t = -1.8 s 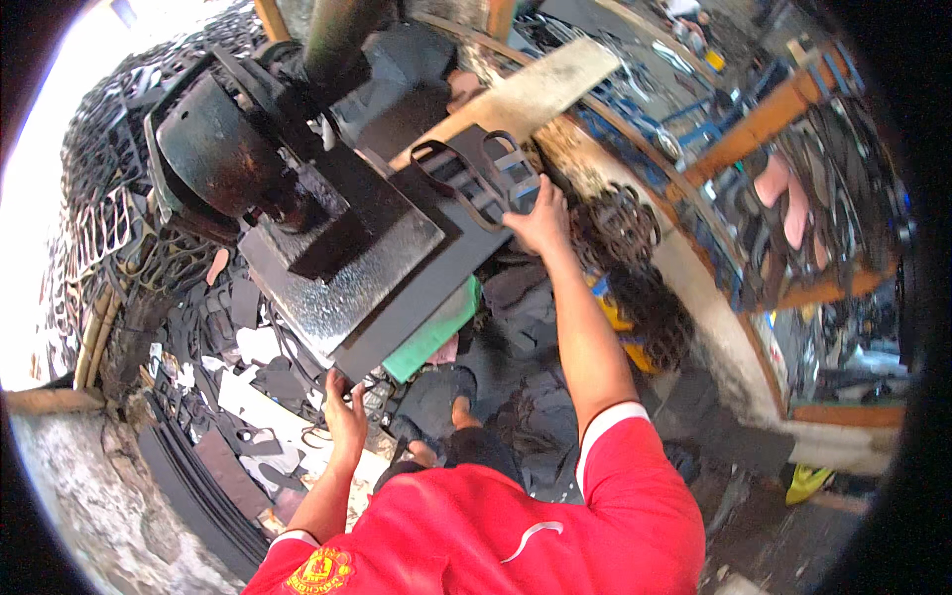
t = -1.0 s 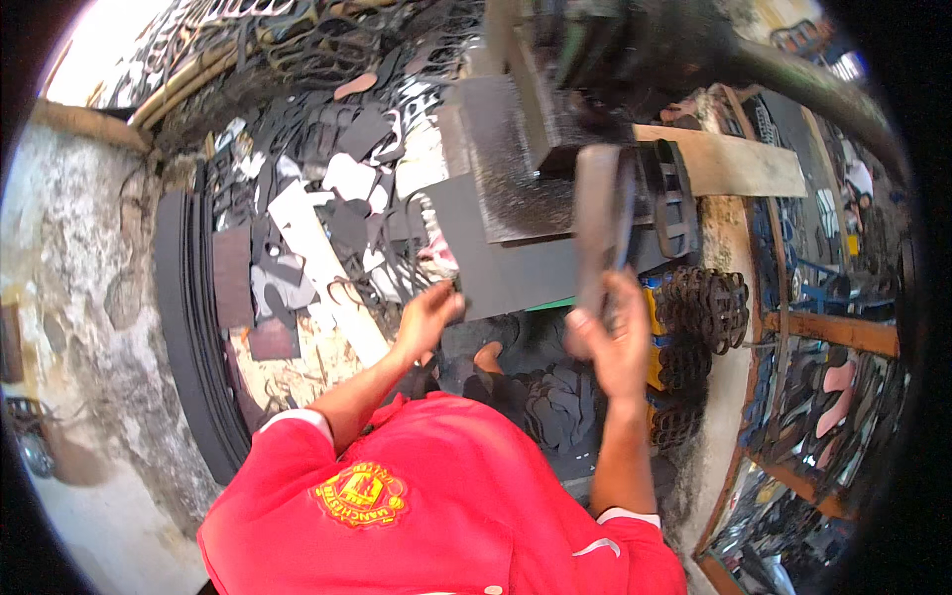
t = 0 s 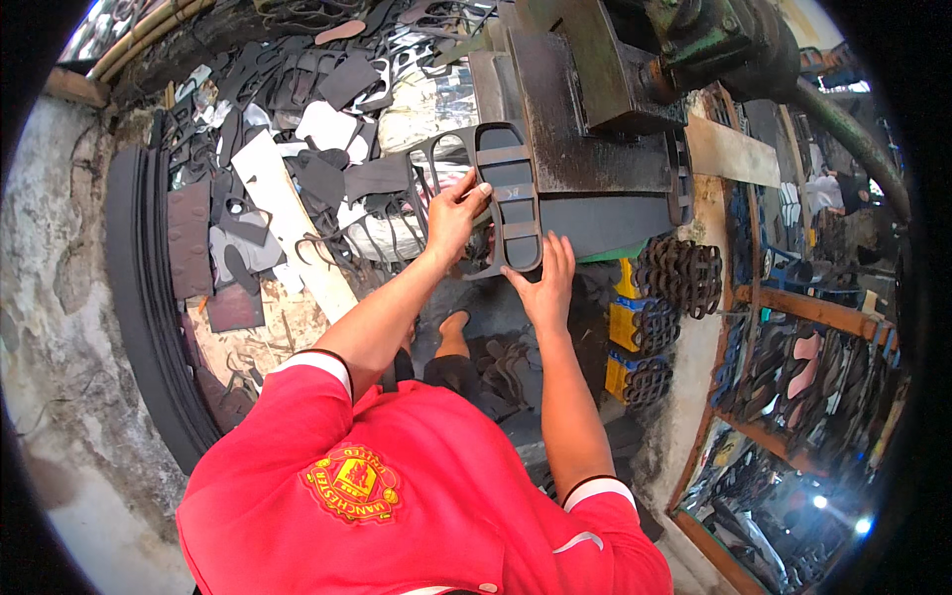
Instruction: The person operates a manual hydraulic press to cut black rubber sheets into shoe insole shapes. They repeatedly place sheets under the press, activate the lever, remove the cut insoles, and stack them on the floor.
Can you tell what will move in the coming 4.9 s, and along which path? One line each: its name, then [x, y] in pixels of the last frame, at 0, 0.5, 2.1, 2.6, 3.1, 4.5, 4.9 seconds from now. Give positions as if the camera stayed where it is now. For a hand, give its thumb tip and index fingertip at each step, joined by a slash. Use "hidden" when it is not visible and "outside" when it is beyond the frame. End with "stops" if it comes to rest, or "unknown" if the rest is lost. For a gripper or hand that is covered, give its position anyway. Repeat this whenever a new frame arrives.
metal insole cutting die with blue mark: [678, 171] [678, 171] [678, 171] [678, 171] [678, 171] [684, 182] [495, 197]
metal insole cutting die: [507, 196] [518, 193] hidden hidden [459, 193] [701, 144] [701, 144]
black rubber sheet: [588, 223] [593, 220] [664, 137] [664, 137] [664, 137] [531, 229] [574, 223]
long metal press lever: [855, 141] [855, 141] [674, 180] [763, 169] [881, 168] [860, 143] [860, 143]
left hand: [486, 187]/[476, 171] [502, 178]/[489, 162] [685, 287]/[693, 274] [513, 203]/[515, 184] [496, 185]/[473, 173] [468, 209]/[465, 208] [470, 214]/[471, 212]
right hand: [507, 271]/[545, 239] [545, 265]/[573, 231] [640, 272]/[674, 280] unknown

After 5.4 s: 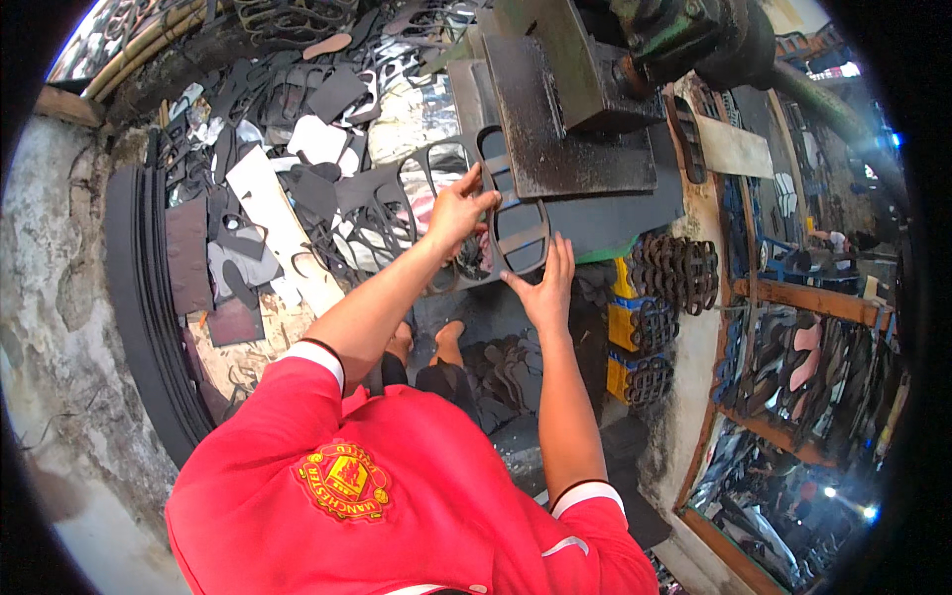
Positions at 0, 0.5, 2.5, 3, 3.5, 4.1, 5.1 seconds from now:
metal insole cutting die with blue mark: [513, 204] [511, 201] hidden hidden [455, 209] [694, 158] [678, 134]
metal insole cutting die: [686, 138] [686, 138] [686, 138] [686, 138] [686, 138] [686, 138] [513, 205]
black rubber sheet: [588, 223] [590, 215] [728, 174] [728, 174] [728, 174] [593, 228] [591, 223]
long metal press lever: [848, 126] [848, 126] [648, 178] hidden hidden [848, 124] [848, 124]
left hand: [498, 195]/[475, 166] [496, 196]/[475, 167] [656, 277]/[677, 267] [494, 205]/[485, 194] [460, 186]/[443, 181] [496, 218]/[474, 208] [424, 204]/[428, 199]
right hand: [505, 276]/[553, 237] [513, 276]/[551, 236] [618, 268]/[653, 277] unknown

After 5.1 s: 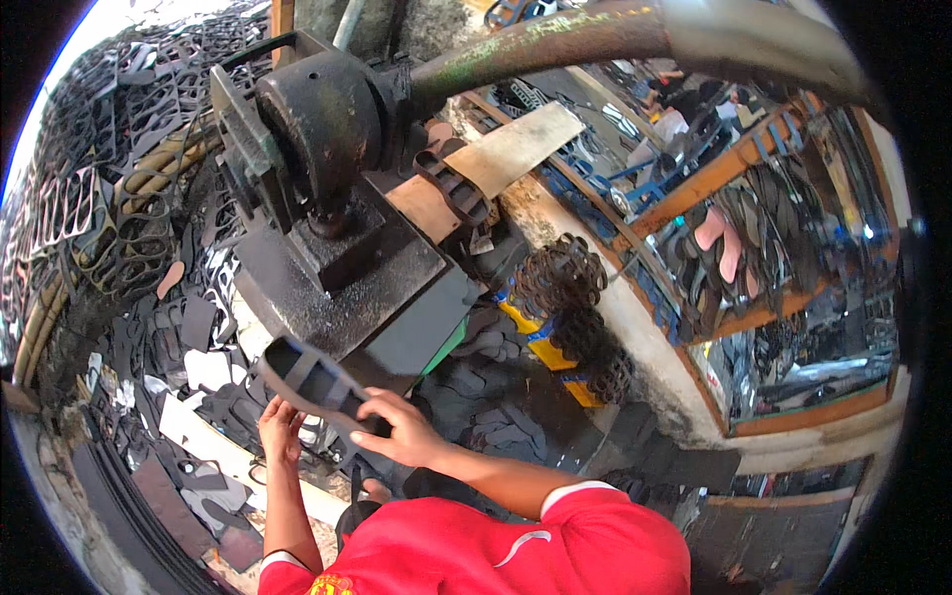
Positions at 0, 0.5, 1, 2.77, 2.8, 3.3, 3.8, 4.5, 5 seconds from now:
metal insole cutting die: [317, 387] [307, 375] [317, 380] hidden hidden hidden [282, 389] [343, 450] [427, 492]
black rubber sheet: [416, 330] [394, 343] stops
long metal press lever: [654, 30] [654, 30] [654, 30] [537, 149] [519, 200] [572, 289] outside hidden hidden
cut black rubber insoles: hidden hidden hidden hidden hidden hidden hidden [339, 431] [438, 472]
left hand: [285, 403]/[286, 397] [296, 369]/[293, 361] [306, 368]/[296, 357] [681, 251]/[668, 232] [650, 282]/[637, 269] [333, 379]/[303, 361] [282, 368]/[272, 371] [367, 471]/[310, 410] [405, 511]/[412, 463]
right hand: [356, 438]/[363, 418] [345, 423]/[359, 366] [368, 424]/[373, 381] [692, 291]/[708, 290] [692, 291]/[708, 290] [637, 347]/[690, 334] [739, 215]/[759, 199] [328, 447]/[331, 402] [441, 449]/[434, 451]

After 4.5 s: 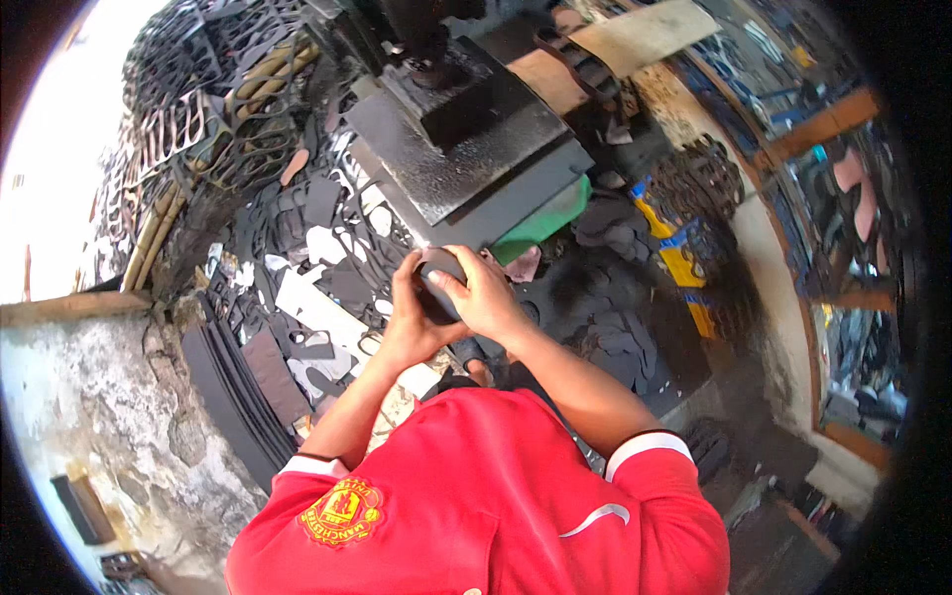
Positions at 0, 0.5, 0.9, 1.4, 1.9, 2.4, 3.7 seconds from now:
metal insole cutting die with blue mark: [585, 71] [585, 71] [585, 71] [585, 71] [592, 80] [412, 244] [492, 200]
metal insole cutting die: [437, 290] [513, 352] [473, 274] [554, 70] [551, 78] stops
black rubber sheet: [513, 201] [513, 201] [513, 201] [508, 209] [509, 226] [512, 223] [543, 184]
cut black rubber insoles: [442, 277] [539, 343] [584, 270] hidden hidden hidden hidden
left hand: [464, 325]/[415, 252] [494, 379]/[511, 321] [491, 300]/[447, 243] [426, 243]/[402, 237] [422, 245]/[421, 242] [420, 269]/[425, 264] [393, 235]/[382, 233]
right hand: [426, 289]/[439, 245] [548, 318]/[542, 322] [562, 295]/[569, 286] [567, 108]/[591, 80] [596, 86]/[609, 95] [431, 302]/[446, 274] [513, 223]/[527, 184]

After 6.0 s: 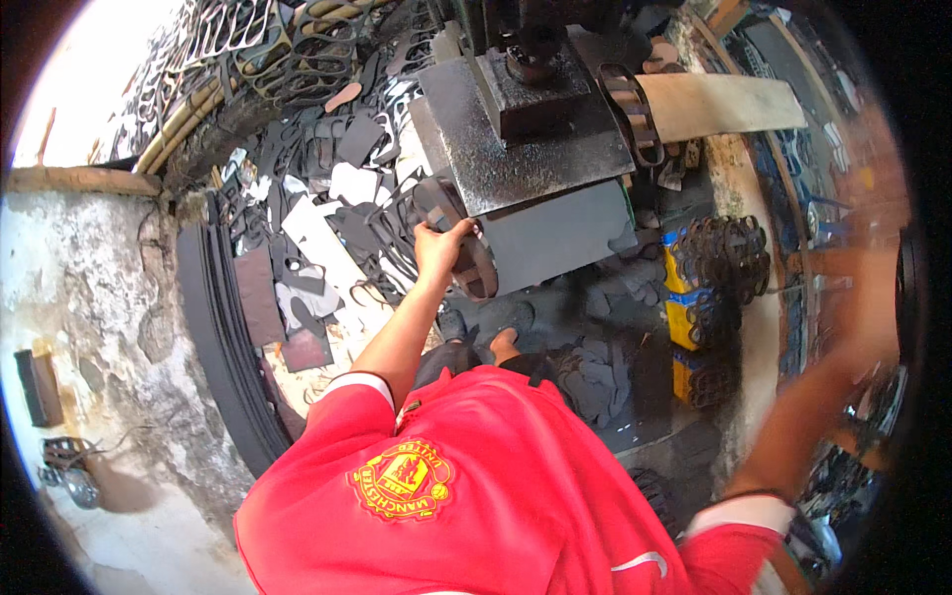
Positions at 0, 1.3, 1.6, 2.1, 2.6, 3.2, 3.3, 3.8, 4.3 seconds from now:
metal insole cutting die with blue mark: [455, 238] [514, 388] [504, 308] [644, 256] [654, 112] stops
metal insole cutting die: [632, 116] [632, 116] [632, 116] [632, 116] [668, 111] [461, 220] [444, 227] [467, 226] [481, 221]
black rubber sheet: [553, 238] [553, 238] [553, 238] [553, 238] [532, 246] [463, 251] [528, 245] [543, 239] [556, 231]
cut black rubber insoles: hidden [539, 378] [549, 419] hidden hidden hidden hidden hidden hidden
left hand: [467, 223]/[436, 222] [494, 383]/[538, 366] [502, 329]/[518, 283] [499, 256]/[493, 219] [454, 254]/[441, 234] [427, 234]/[434, 228] [431, 232]/[437, 227] [453, 221]/[445, 204] [462, 214]/[455, 198]
right hand: [775, 140]/[803, 74] [552, 373]/[543, 370] [534, 441]/[527, 441] [592, 292]/[654, 285] [632, 120]/[651, 115] [473, 293]/[490, 277] [453, 275]/[470, 263] [487, 296]/[514, 259] [507, 289]/[538, 251]

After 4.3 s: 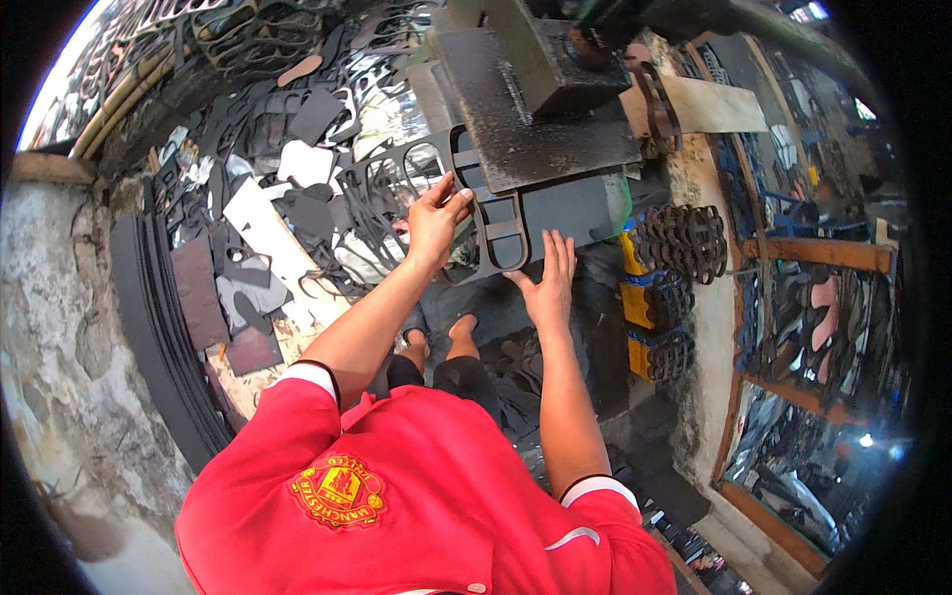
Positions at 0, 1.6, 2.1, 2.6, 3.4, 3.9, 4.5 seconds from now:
metal insole cutting die with blue mark: [657, 109] [657, 109] [657, 109] [657, 109] [657, 109] [670, 130] [462, 212]
metal insole cutting die: [489, 198] hidden hidden [462, 216] [647, 113] [637, 109] [637, 109]
black rubber sheet: [558, 213] [599, 190] [599, 190] [599, 190] [520, 226] [511, 237] [510, 224]
long metal press lever: [803, 45] [640, 153] hidden hidden [785, 34] stops
left hand: [467, 190]/[453, 172] [675, 266]/[679, 252] [477, 207]/[469, 191] [465, 209]/[437, 200] [461, 215]/[443, 202] [469, 216]/[465, 216] [439, 238]/[442, 233]
right hand: [510, 271]/[544, 232] [636, 258]/[670, 264] unknown

